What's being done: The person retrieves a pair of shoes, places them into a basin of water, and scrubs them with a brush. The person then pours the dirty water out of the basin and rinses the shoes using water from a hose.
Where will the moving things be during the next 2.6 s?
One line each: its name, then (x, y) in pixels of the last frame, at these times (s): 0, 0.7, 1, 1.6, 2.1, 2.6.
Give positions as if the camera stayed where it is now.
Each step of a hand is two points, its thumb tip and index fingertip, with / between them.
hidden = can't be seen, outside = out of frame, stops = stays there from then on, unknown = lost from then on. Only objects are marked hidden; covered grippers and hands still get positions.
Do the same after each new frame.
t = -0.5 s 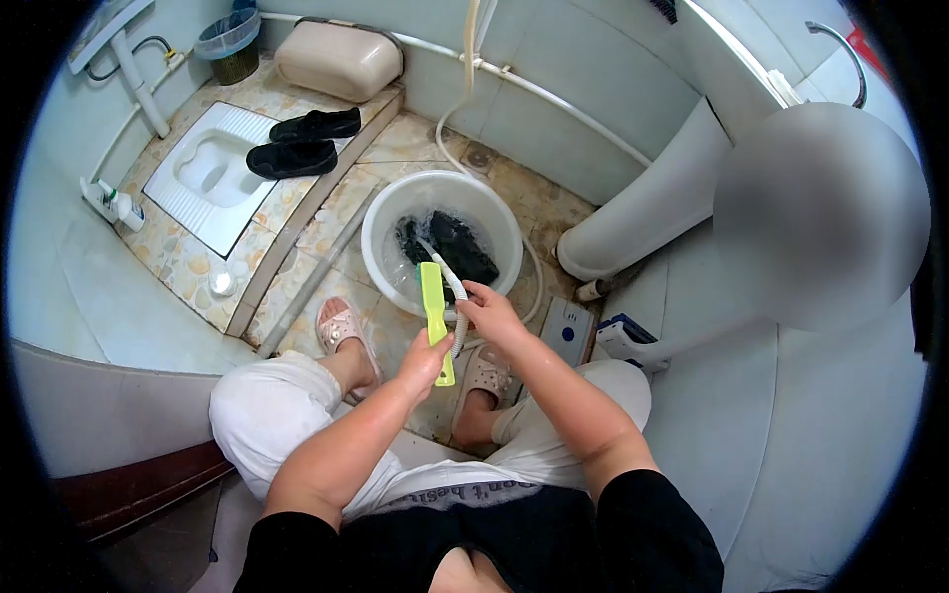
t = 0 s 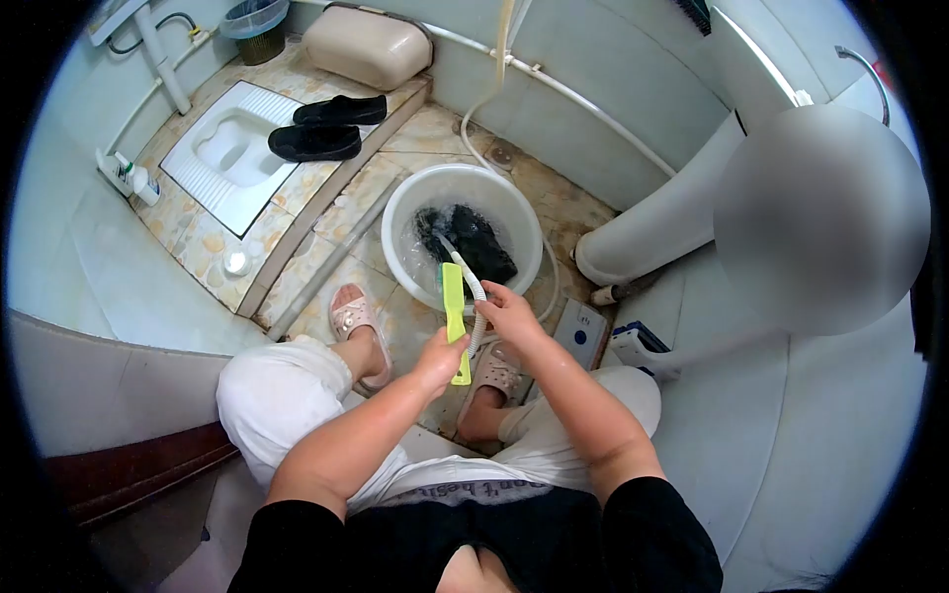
lime green scrub brush: (455, 322) (453, 330) (452, 329) (453, 329) (435, 305) (417, 289)
white water hose: (474, 286) (468, 298) (467, 297) (463, 305) (454, 287) (440, 270)
left hand: (467, 336)/(465, 331) (468, 342)/(466, 337) (468, 342)/(466, 336) (479, 352)/(473, 342) (462, 323)/(457, 317) (445, 304)/(443, 299)
right hand: (476, 303)/(481, 284) (468, 312)/(472, 292) (469, 313)/(472, 293) (464, 313)/(469, 296) (511, 294)/(515, 292) (425, 318)/(420, 317)

